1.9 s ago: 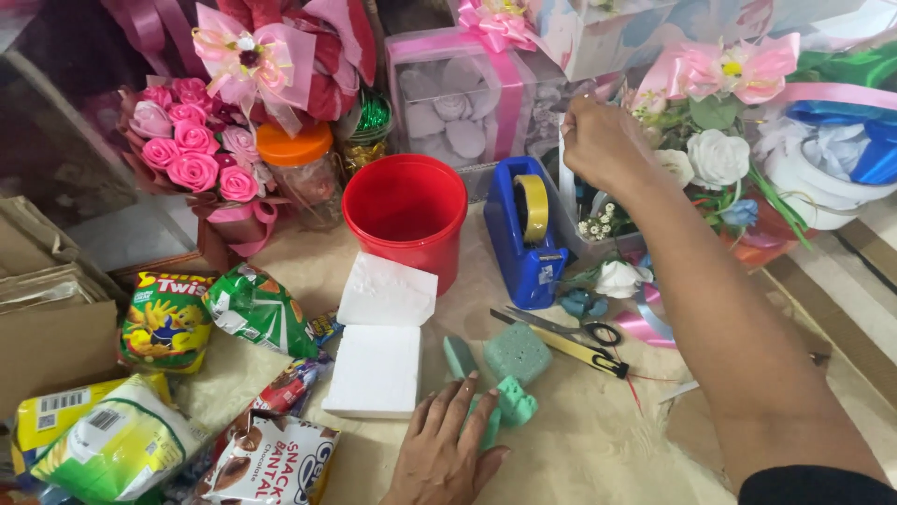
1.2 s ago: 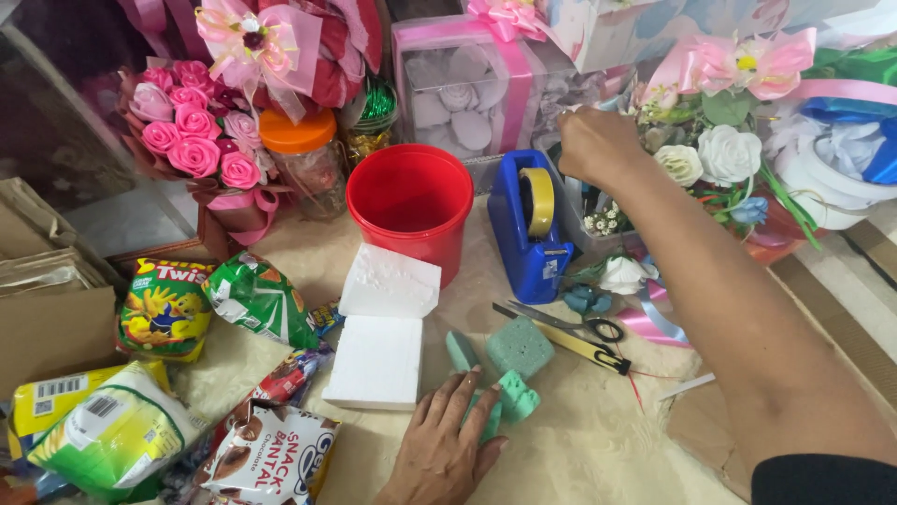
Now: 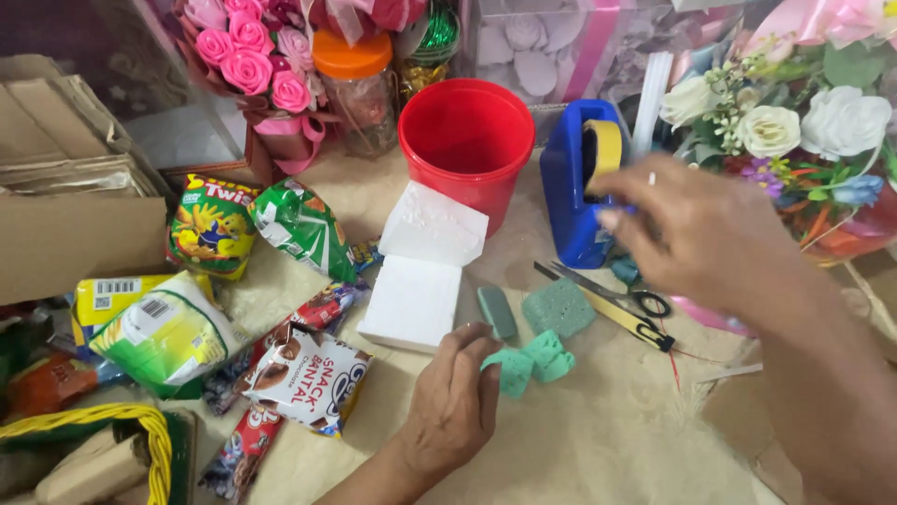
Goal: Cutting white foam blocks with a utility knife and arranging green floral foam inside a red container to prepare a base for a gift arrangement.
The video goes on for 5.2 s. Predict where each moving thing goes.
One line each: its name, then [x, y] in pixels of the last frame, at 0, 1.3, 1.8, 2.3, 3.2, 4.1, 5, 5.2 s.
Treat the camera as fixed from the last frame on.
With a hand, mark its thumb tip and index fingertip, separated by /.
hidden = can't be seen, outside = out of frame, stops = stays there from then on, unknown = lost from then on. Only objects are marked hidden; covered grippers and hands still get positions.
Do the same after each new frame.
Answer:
white foam block: [435, 227] [434, 228] [463, 187] [466, 94] [467, 104] [480, 122] [480, 134] [479, 139]
white foam block: [412, 303] [426, 305] [430, 325] [419, 327] stops
bright green floral foam piece: [509, 372] [501, 395] stops
left hand: [492, 366]/[496, 341] [455, 346]/[417, 282] [457, 317]/[409, 254] [490, 150]/[408, 41] [480, 166]/[431, 75] [474, 184]/[443, 90] [476, 186]/[450, 103] [477, 187]/[451, 105]
right hand: [602, 218]/[594, 189] [464, 261]/[476, 206] [502, 231]/[521, 161] [500, 75]/[514, 79] [504, 88]/[510, 109] [510, 56]/[508, 98] [498, 89]/[494, 94] [501, 93]/[495, 107]

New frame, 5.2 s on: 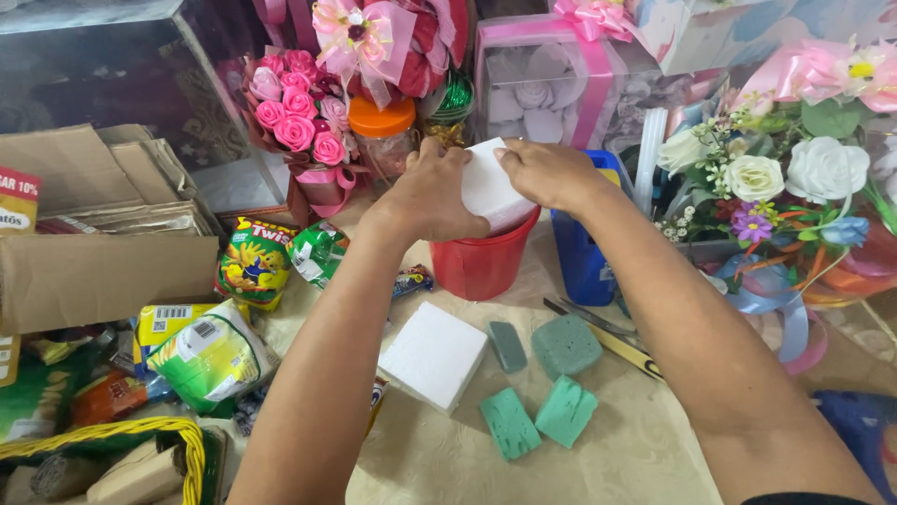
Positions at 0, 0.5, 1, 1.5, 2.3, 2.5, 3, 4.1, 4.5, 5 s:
white foam block: [491, 187] [494, 192] [484, 198] [482, 202] [480, 202] [480, 202] [481, 202] [477, 210] stops
left hand: [487, 228]/[465, 159] [484, 235]/[475, 151] [478, 261]/[452, 149] [478, 263]/[453, 159] [484, 264]/[446, 147] [484, 263]/[439, 137] [483, 261]/[438, 134] [484, 263]/[442, 141] [484, 260]/[446, 144] [483, 259]/[448, 146]
right hand: [507, 149]/[504, 160] [497, 187]/[484, 132] [482, 235]/[465, 172] [477, 238]/[458, 187] [481, 250]/[452, 175] [484, 249]/[453, 172] [483, 251]/[454, 168] [466, 215]/[454, 185] [493, 226]/[472, 193] [484, 240]/[465, 213]

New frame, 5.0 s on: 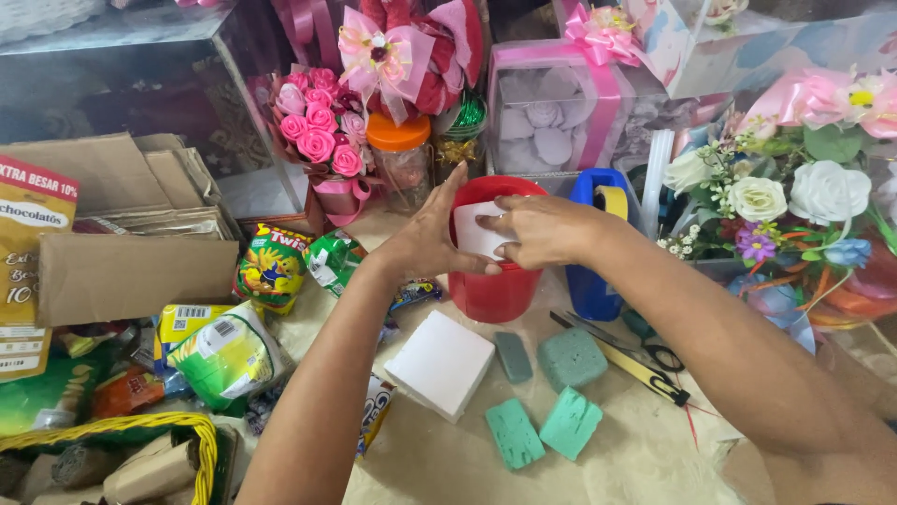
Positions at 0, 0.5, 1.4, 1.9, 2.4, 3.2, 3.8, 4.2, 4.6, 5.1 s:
red plastic container: [496, 257] [497, 257] [498, 259] [515, 255] [532, 257] [531, 262] [535, 263] [534, 264] [534, 263] [543, 248]
white foam block: [488, 230] [489, 228] [492, 234] [511, 253] [535, 256] [565, 237] [580, 256] [574, 256] [587, 251] [691, 284]
left hand: [493, 271]/[463, 163] [493, 273]/[463, 163] [495, 273]/[464, 167] [506, 319]/[491, 180] [544, 319]/[509, 189] [604, 313]/[575, 178] [605, 314]/[590, 180] [606, 316]/[591, 181] [601, 319]/[584, 185] [587, 296]/[545, 166]
right hand: [495, 253]/[477, 226] [500, 256]/[488, 229] [502, 257]/[486, 231] [551, 224]/[541, 194] [525, 239]/[546, 209] [542, 278]/[538, 216] [560, 283]/[550, 239] [530, 263]/[527, 217] [551, 252]/[585, 200] [693, 277]/[675, 201]

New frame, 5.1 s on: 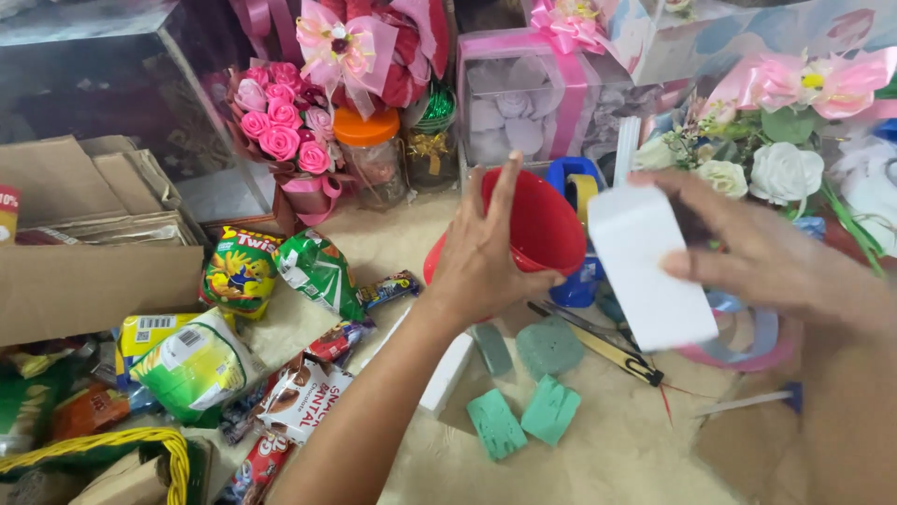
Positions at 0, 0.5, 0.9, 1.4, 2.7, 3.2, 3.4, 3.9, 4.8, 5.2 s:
red plastic container: [516, 237] [483, 229] [489, 226] [487, 233] [513, 248] [521, 266] [522, 268] [524, 265] [517, 263] [505, 258]
white foam block: [650, 267] [653, 411] [639, 420] [642, 410] stops
bright green floral foam piece: [551, 410] [551, 410] [551, 410] [550, 409] [575, 252] [498, 263] [490, 272] [487, 270] [482, 267] [471, 245]
left hand: [561, 283]/[514, 154] [518, 262]/[434, 152] [521, 271]/[439, 154] [523, 270]/[425, 174] [536, 319]/[474, 203] [524, 339]/[493, 210] [518, 342]/[491, 210] [519, 339]/[492, 208] [516, 339]/[483, 207] [516, 329]/[469, 201]
right hand: [662, 260]/[643, 185] [636, 431]/[639, 343] [609, 442]/[616, 346] [559, 407]/[552, 372] [587, 263]/[582, 225] [523, 265]/[518, 257] [492, 273]/[495, 240] [497, 255]/[486, 238] [504, 274]/[496, 260] [499, 251]/[503, 244]

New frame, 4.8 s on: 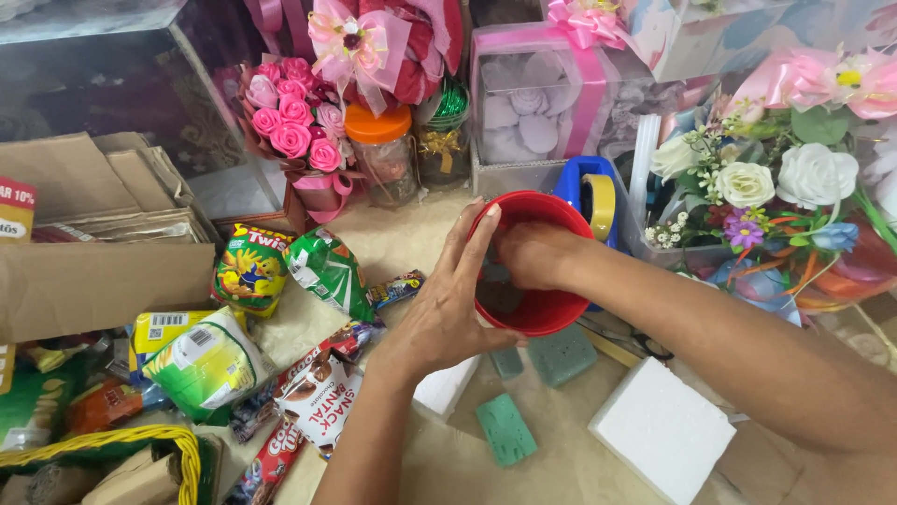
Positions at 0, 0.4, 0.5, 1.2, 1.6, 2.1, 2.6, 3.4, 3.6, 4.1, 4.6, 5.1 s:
red plastic container: [528, 268] [515, 262] [518, 255] [519, 258] [515, 261] [522, 261] [523, 260] [521, 256] [521, 256] [516, 253] [514, 252] [521, 256]
bright green floral foam piece: [492, 269] [482, 250] [480, 247] [482, 246] [485, 249] hidden hidden [480, 251] [480, 250] hidden hidden hidden
bright green floral foam piece: [505, 429] [505, 429] [505, 429] [504, 451] [533, 273] [496, 289] [494, 285] [488, 285] [486, 284] [483, 263] [479, 240] [484, 238]
left hand: [526, 345]/[494, 210] [526, 336]/[480, 204] [525, 332]/[475, 204] [523, 337]/[477, 202] [522, 342]/[481, 205] [524, 336]/[482, 203] [525, 335]/[481, 204] [525, 327]/[475, 200] [524, 328]/[476, 199] [523, 322]/[470, 198] [517, 321]/[467, 198] [522, 333]/[477, 201]
right hand: [513, 276]/[505, 262] [509, 254]/[513, 247] [527, 314]/[540, 310] [523, 472]/[494, 437] [537, 299]/[540, 262] [500, 281]/[471, 238] [514, 283]/[470, 247] [494, 284]/[482, 261] [489, 284]/[480, 264] [495, 282]/[493, 271] [498, 294]/[498, 290] [503, 276]/[492, 280]

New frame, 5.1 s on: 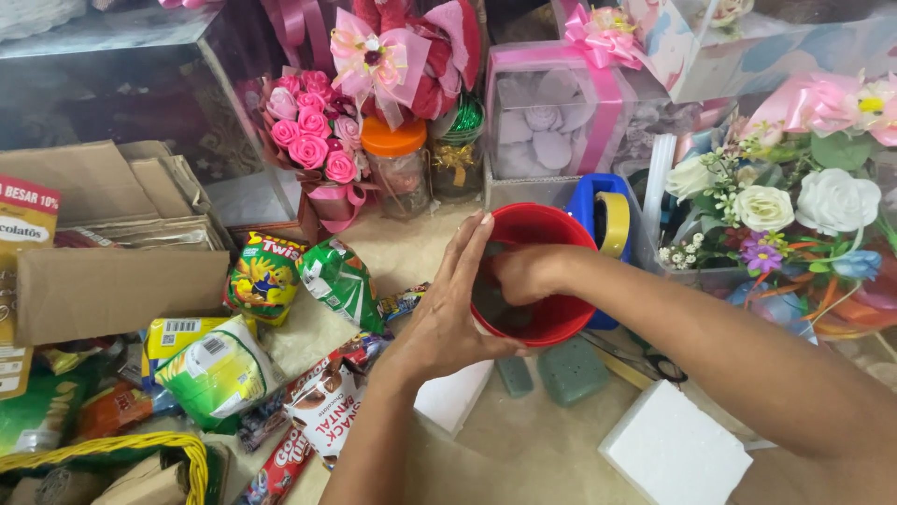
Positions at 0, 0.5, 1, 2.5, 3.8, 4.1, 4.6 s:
bright green floral foam piece: [493, 254] [497, 252] [500, 252] [518, 274] [504, 261] [500, 261] [495, 260]
thin dark green floral foam piece: [514, 375] [514, 375] [514, 375] [507, 371] hidden [507, 315] [499, 312]
left hand: [530, 352]/[489, 220] [534, 353]/[494, 219] [532, 349]/[486, 217] [526, 361]/[482, 217] [525, 372]/[508, 229] [522, 373]/[503, 227] [521, 365]/[491, 222]
right hand: [512, 293]/[501, 295] [507, 306]/[500, 302] [514, 296]/[514, 305] [523, 421]/[516, 408] [502, 340]/[502, 318] [521, 325]/[521, 307] [507, 324]/[511, 312]

